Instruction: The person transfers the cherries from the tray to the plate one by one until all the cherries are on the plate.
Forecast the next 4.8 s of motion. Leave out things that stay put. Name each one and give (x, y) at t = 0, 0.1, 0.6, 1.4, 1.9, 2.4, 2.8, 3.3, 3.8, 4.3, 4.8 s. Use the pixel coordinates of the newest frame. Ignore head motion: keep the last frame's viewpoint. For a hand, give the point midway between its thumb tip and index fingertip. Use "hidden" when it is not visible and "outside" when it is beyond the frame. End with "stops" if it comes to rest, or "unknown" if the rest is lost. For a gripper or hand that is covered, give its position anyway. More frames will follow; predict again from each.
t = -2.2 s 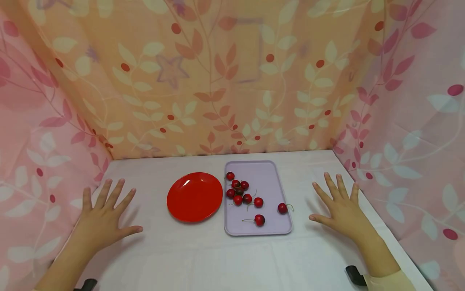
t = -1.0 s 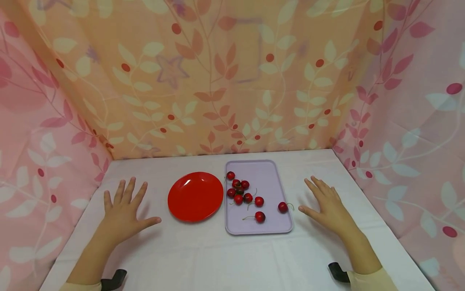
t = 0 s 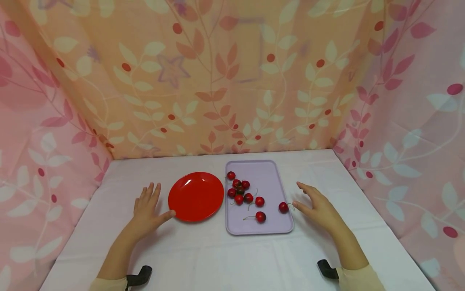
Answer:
red cherry: (283, 208) (283, 208) (283, 208) (283, 208) (283, 208) (283, 208) (284, 206) (287, 207) (286, 202) (270, 196) (254, 195)
left hand: (165, 199) (167, 199) (167, 198) (173, 204) stops
right hand: (295, 194) (295, 195) (296, 197) (293, 204) (292, 207) (292, 208) (294, 207) (294, 203) (288, 197) (272, 192) (256, 190)

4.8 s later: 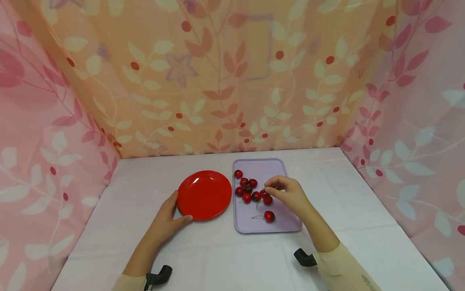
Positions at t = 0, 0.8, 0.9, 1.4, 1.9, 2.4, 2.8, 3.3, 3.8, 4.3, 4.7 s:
red cherry: (264, 194) (235, 190) (233, 190) (216, 191) (203, 194) (200, 197) (203, 199) (207, 207) stops
right hand: (265, 189) (234, 185) (230, 185) (213, 187) (199, 190) (196, 193) (201, 196) (210, 198) (227, 202) (241, 208) (247, 212)

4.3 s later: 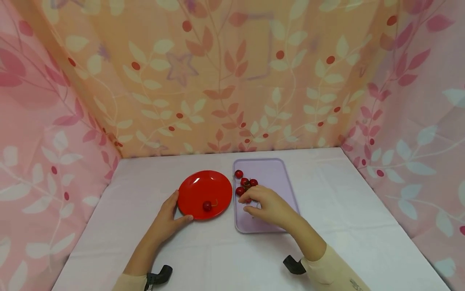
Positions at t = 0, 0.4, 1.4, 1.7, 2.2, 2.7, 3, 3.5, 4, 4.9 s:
red cherry: hidden hidden hidden hidden (259, 210) (255, 209) (253, 210) (257, 208) (249, 207) (231, 188)
right hand: (241, 208) (247, 212) (254, 219) (253, 215) (256, 206) (260, 205) (260, 206) (258, 205) (254, 202) (235, 184)

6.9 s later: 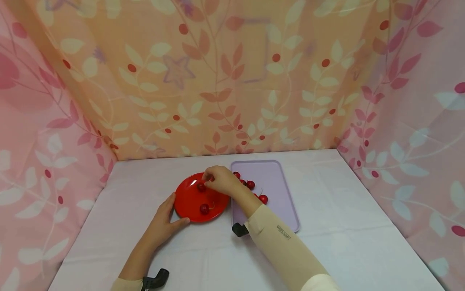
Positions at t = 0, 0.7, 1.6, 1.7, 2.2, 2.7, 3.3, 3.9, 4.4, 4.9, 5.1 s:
red cherry: hidden hidden hidden hidden (263, 199) (263, 199) (263, 199) (263, 199) (255, 193) (259, 184) (260, 184)
right hand: (203, 183) (213, 187) (244, 195) (247, 195) (253, 189) (262, 186) (265, 186) (261, 191) (261, 190) (262, 185) (262, 184)

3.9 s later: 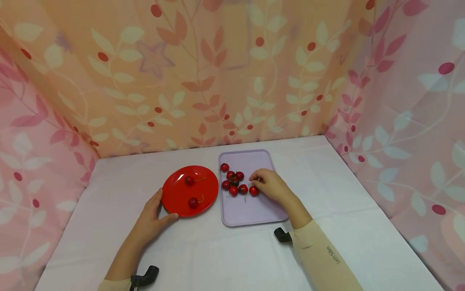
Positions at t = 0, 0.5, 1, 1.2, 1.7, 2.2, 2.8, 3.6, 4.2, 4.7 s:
red cherry: (254, 191) (244, 185) (248, 176) (249, 175) (249, 177) (249, 182) (222, 182) (204, 185) (203, 185) (198, 186)
right hand: (251, 182) (250, 182) (251, 176) (251, 176) (247, 176) (245, 175) (219, 177) (199, 179) (202, 174) (211, 172)

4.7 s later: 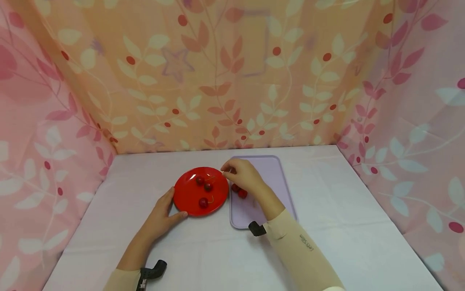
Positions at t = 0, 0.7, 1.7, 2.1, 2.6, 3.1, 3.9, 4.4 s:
right hand: (222, 173) (237, 186) (238, 200) (238, 202) (237, 204) (237, 201) (244, 189) (242, 190)

